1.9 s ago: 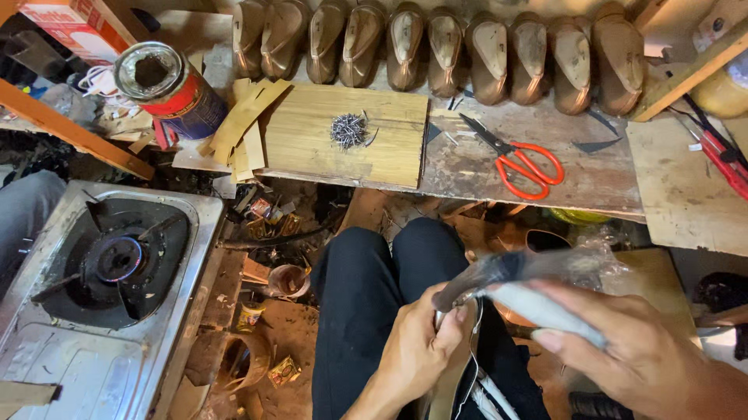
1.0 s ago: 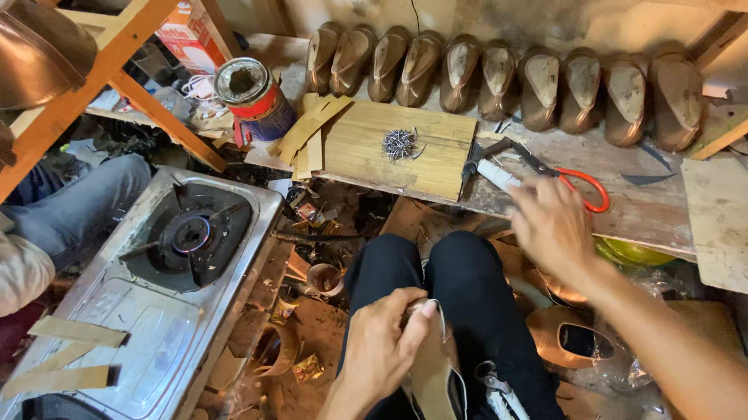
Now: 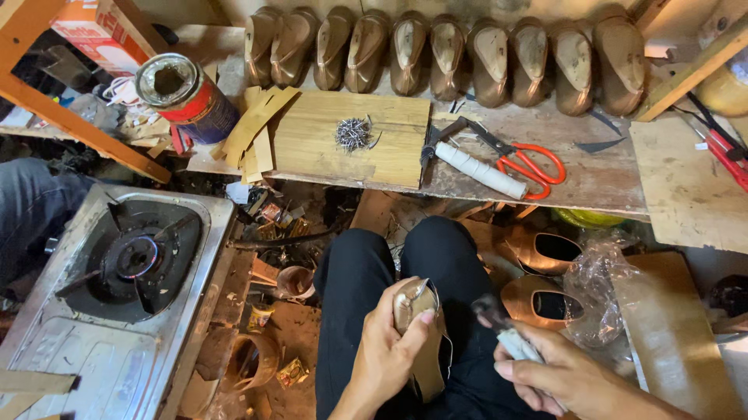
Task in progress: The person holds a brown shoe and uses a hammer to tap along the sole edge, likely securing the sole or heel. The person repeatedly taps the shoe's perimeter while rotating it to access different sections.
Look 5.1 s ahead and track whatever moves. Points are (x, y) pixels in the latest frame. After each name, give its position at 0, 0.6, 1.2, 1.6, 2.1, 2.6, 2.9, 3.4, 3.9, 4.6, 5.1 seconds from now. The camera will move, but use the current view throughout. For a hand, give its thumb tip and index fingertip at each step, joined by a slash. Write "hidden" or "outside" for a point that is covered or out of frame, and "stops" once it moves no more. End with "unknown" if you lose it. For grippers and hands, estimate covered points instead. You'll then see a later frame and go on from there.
brown shoe on a last: (421, 338) (441, 345) (445, 349) (432, 343) (400, 316) (405, 345) (401, 389) outside (402, 383) (415, 398) (397, 387)
pincers with white-wrapped handles: (512, 338) (499, 358) (500, 347) (483, 354) (427, 301) (430, 357) (427, 405) outside (430, 395) outside (421, 409)
left hand: (428, 313)/(420, 284) (456, 353)/(442, 309) (460, 359)/(446, 317) (447, 350)/(431, 308) (371, 300)/(380, 259) (384, 330)/(398, 287) (383, 376)/(400, 330) outside/(406, 385) (384, 372)/(392, 323) (417, 416)/(407, 351) (373, 377)/(391, 336)
right hand: (502, 374)/(505, 357) (515, 378)/(510, 372) (503, 369)/(480, 345) (483, 367)/(472, 340) (451, 315)/(423, 273) (446, 359)/(434, 311) (441, 411)/(428, 353) outside/(455, 415) (443, 387)/(420, 340) outside/(444, 372) (435, 407)/(414, 356)

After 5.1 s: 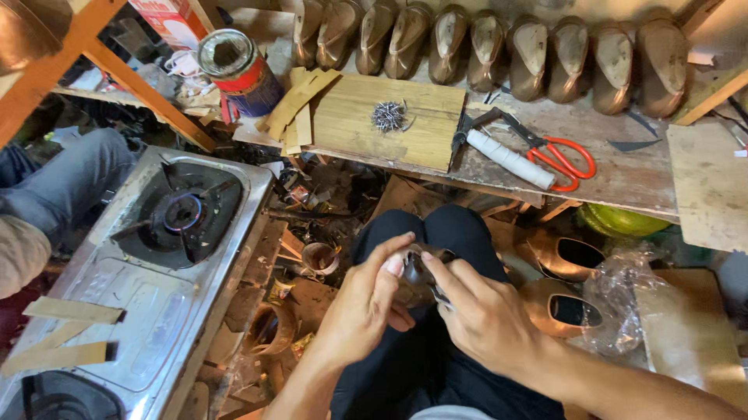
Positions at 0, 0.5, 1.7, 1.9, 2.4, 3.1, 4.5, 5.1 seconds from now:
brown shoe on a last: (415, 278) (433, 279) (441, 305) (441, 299) (453, 310) (458, 326) (450, 327) (447, 330)
pincers with white-wrapped handles: (436, 288) (470, 297) (473, 331) (460, 333) (466, 348) (463, 375) (463, 394) (476, 402)
left hand: (396, 262)/(412, 240) (429, 293)/(425, 249) (433, 325)/(435, 277) (423, 310)/(429, 276) (431, 320)/(434, 289) (442, 350)/(439, 321) (438, 371)/(433, 346) (437, 383)/(431, 356)
right hand: (446, 309)/(431, 258) (496, 327)/(455, 273) (480, 346)/(465, 295) (461, 344)/(455, 295) (473, 361)/(466, 312) (463, 378)/(459, 333) (469, 409)/(466, 356) (469, 414)/(462, 391)

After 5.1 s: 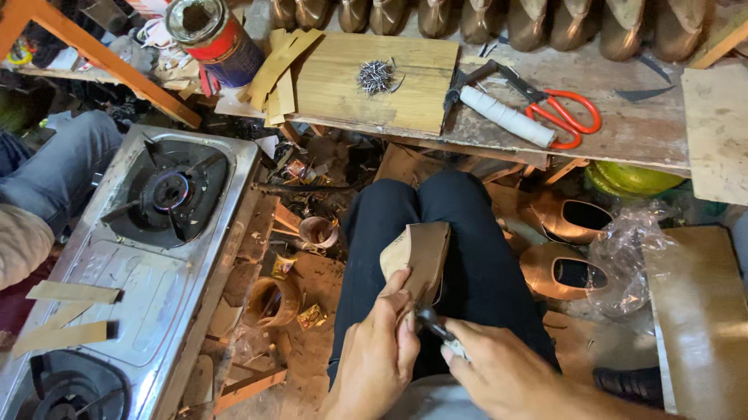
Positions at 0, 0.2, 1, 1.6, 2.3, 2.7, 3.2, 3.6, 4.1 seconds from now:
brown shoe on a last: (417, 268) (411, 263) (361, 251) (427, 186) (416, 179) (413, 180) (414, 170) (416, 171) (418, 186)
hammer with white-wrapped handle: (494, 110) (494, 110) (494, 110) (480, 73) (508, 187) (489, 188) (551, 114) (558, 148) (474, 168)
pincers with white-wrapped handles: (450, 338) (431, 329) (420, 305) hidden hidden hidden hidden hidden hidden
left hand: (407, 320)/(401, 295) (395, 301)/(387, 288) (326, 236)/(333, 242) (419, 107)/(444, 124) (410, 107)/(434, 126) (405, 108)/(430, 128) (402, 96)/(431, 117) (405, 96)/(435, 116) (413, 109)/(437, 132)
right hand: (442, 350)/(437, 330) (428, 340)/(428, 327) (431, 334)/(446, 321) (463, 38)/(474, 7) (491, 158)/(497, 143) (470, 163)/(480, 145) (482, 72)/(484, 62) (500, 115)/(502, 106) (466, 139)/(480, 118)

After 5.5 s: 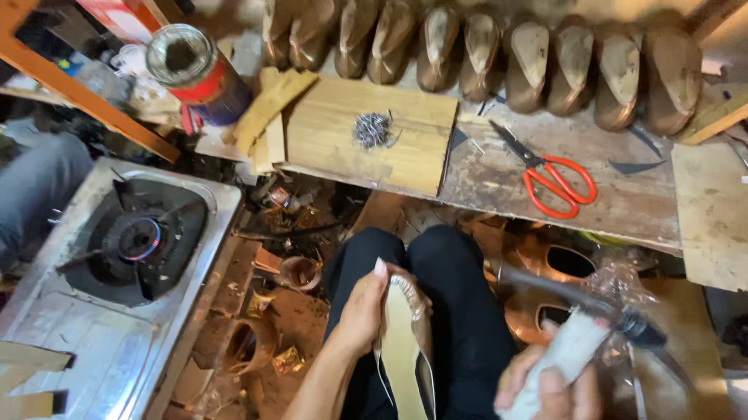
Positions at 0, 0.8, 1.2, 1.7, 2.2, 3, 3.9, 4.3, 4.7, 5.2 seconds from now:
brown shoe on a last: (404, 344) outside outside (371, 369) (441, 374) (420, 400) outside outside outside outside
hammer with white-wrapped handle: (573, 348) (483, 270) (484, 194) (482, 204) stops
left hand: (381, 264)/(412, 282) (358, 341)/(400, 360) (345, 348)/(389, 363) (317, 300)/(356, 306) (348, 288)/(375, 278) (381, 307)/(412, 311) outside/(423, 325) outside/(434, 327) (465, 417)/(440, 320) outside/(439, 332)
right hand: (544, 368)/(542, 319) (483, 322)/(480, 292) (488, 251)/(493, 221) outside/(472, 418) outside/(458, 385) outside (455, 401)/(452, 376) (478, 404)/(462, 380) (488, 394)/(471, 363) (480, 388)/(476, 363)

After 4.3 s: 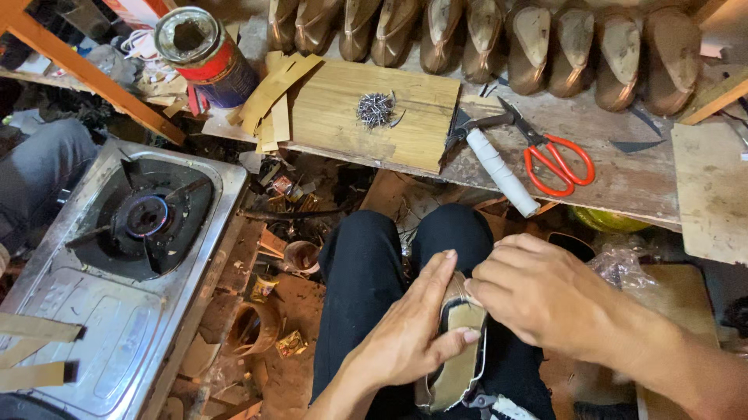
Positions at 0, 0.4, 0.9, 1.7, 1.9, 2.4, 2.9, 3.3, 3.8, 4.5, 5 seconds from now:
brown shoe on a last: (456, 348) (456, 347) (453, 341) (453, 345) (461, 356) (434, 344) (401, 311) (373, 299) (401, 310) (412, 326) (406, 321)
pincers with white-wrapped handles: (503, 406) (503, 406) (503, 406) (520, 358) (511, 363) (478, 340) (430, 179) (380, 143) (461, 321) (468, 312) (433, 298)
left hand: (470, 339)/(445, 252) (475, 331)/(451, 248) (477, 341)/(450, 258) (466, 324)/(445, 257) (470, 342)/(455, 270) (442, 316)/(426, 254) (401, 280)/(378, 230) (374, 276)/(348, 226) (415, 332)/(400, 262) (428, 322)/(412, 260) (411, 296)/(403, 242)
right hand: (488, 311)/(473, 290) (498, 305)/(482, 277) (489, 305)/(486, 283) (535, 393)/(534, 379) (534, 385)/(498, 348) (469, 345)/(469, 333) (435, 191)/(443, 191) (381, 154)/(389, 157) (471, 339)/(472, 350) (458, 327)/(454, 301) (426, 301)/(436, 278)

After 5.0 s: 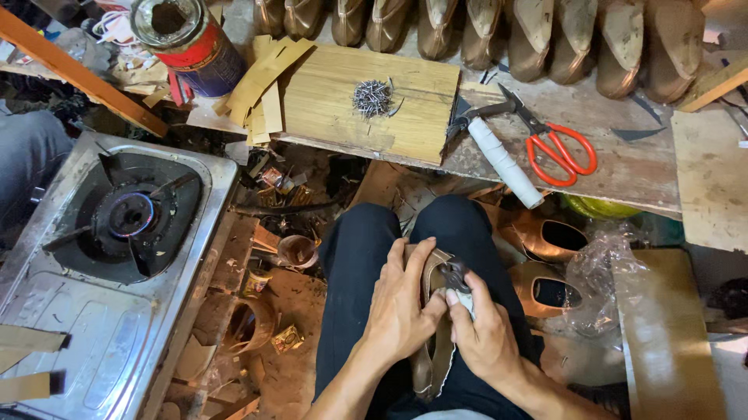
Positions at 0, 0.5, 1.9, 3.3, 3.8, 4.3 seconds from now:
brown shoe on a last: (436, 324) (423, 344) (494, 344) (472, 324) (463, 350) (474, 356)
pincers with white-wrapped handles: (460, 297) (498, 335) (556, 359) (517, 349) (511, 364) (532, 375)
left hand: (439, 297)/(428, 239) (422, 310)/(408, 256) (499, 349)/(487, 290) (484, 339)/(469, 276) (459, 344)/(447, 289) (477, 365)/(462, 305)
right hand: (451, 301)/(459, 275) (492, 344)/(479, 322) (543, 367)/(542, 383) (524, 367)/(504, 325) (528, 387)/(499, 368) (523, 381)/(504, 385)

